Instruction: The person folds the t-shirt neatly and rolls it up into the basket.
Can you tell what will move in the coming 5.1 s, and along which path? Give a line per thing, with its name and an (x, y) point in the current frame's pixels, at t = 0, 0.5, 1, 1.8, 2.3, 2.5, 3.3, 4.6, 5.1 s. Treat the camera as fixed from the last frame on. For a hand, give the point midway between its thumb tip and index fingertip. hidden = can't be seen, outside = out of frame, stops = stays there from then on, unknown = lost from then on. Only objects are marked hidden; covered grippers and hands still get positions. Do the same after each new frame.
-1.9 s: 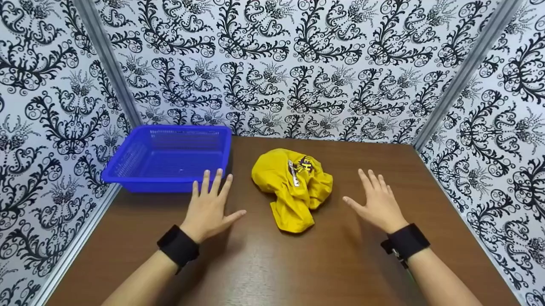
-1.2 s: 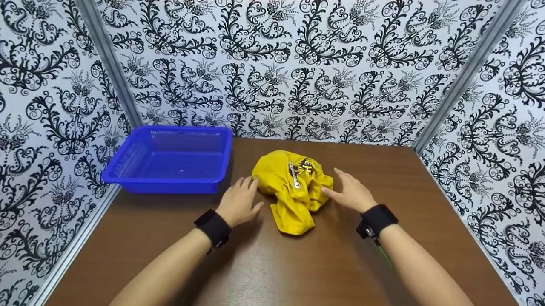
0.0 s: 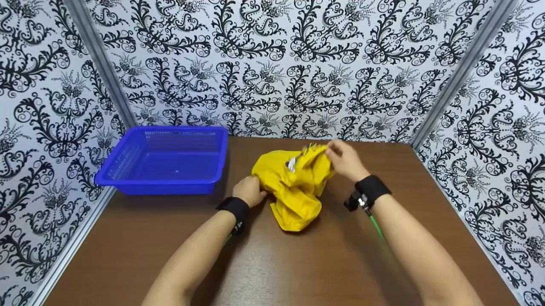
yellow printed t-shirt: (293, 183) (314, 153) (330, 134) (324, 146) (304, 218) (305, 220) (305, 220) (315, 194) (321, 203)
left hand: (265, 191) (283, 188) (301, 206) (215, 125) (228, 188) (219, 208) (209, 227) (206, 162) (219, 178)
right hand: (328, 153) (350, 86) (392, 38) (439, 117) (365, 241) (363, 256) (373, 190) (408, 135) unknown

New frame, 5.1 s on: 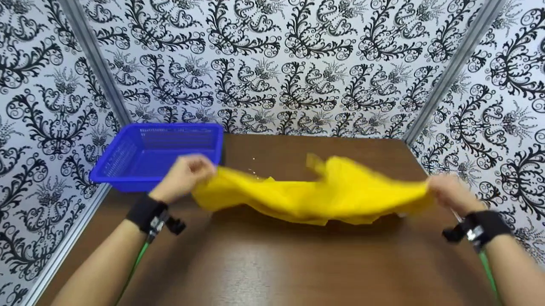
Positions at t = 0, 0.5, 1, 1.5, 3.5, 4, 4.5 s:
yellow printed t-shirt: (315, 197) (306, 219) (305, 219) (307, 217) (321, 199) (317, 232) (310, 191)
left hand: (215, 173) (199, 241) (199, 242) (204, 223) (201, 163) (234, 183) (245, 144)

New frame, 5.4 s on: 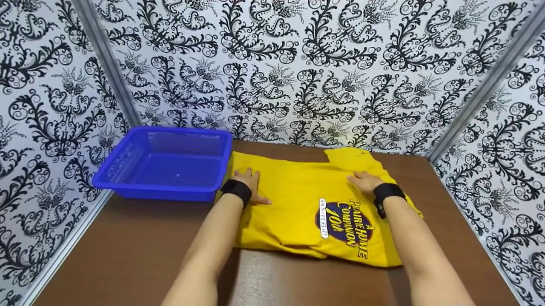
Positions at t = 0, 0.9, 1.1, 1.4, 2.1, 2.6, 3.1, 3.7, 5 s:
yellow printed t-shirt: (313, 207) (309, 206) (310, 205) (312, 206) (310, 205) (310, 205) (312, 204) (312, 207) (313, 232)
left hand: (266, 188) (221, 237) (225, 242) (226, 244) (228, 229) (232, 237) (228, 200) (234, 235) (212, 261)
right hand: (353, 175) (422, 241) unknown

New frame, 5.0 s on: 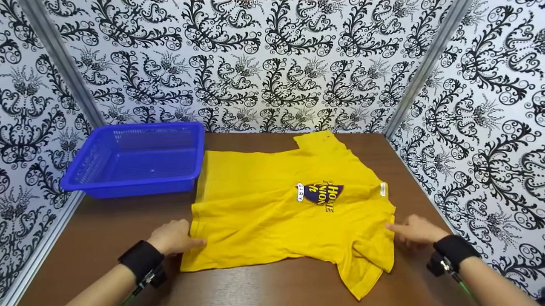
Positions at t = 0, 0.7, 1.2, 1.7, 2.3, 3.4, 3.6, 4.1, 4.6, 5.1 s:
yellow printed t-shirt: (291, 207) (293, 208) (296, 216) (296, 221) (293, 217) (290, 209) stops
left hand: (199, 245) (207, 256) (195, 272) (220, 221) (253, 184) (252, 178) (254, 187) (239, 236) unknown
right hand: (395, 236) (386, 235) (404, 258) unknown

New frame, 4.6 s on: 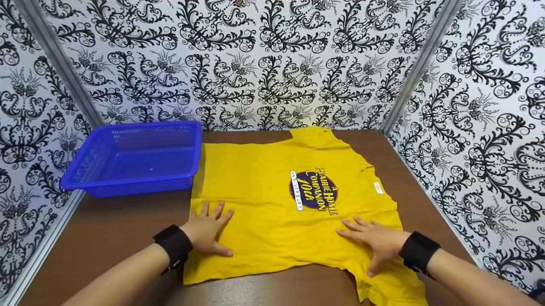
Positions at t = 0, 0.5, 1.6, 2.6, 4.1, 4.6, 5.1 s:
yellow printed t-shirt: (286, 207) (287, 208) (288, 209) (288, 191) (285, 206) stops

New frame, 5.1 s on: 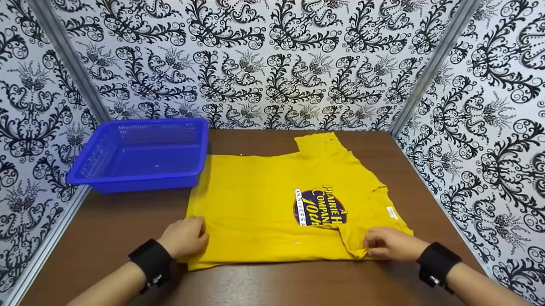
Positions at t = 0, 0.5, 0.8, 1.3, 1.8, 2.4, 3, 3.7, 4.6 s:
yellow printed t-shirt: (291, 207) (292, 207) (291, 208) (291, 207) (293, 211) (298, 231) (298, 232) (299, 227) (298, 225)
left hand: (206, 238) (208, 238) (207, 237) (238, 213) (242, 215) (246, 237) (247, 235) (228, 179) (226, 180)
right hand: (368, 253) (357, 195) (343, 193) (339, 192) (341, 201) (352, 220) (353, 219) (348, 163) (350, 157)

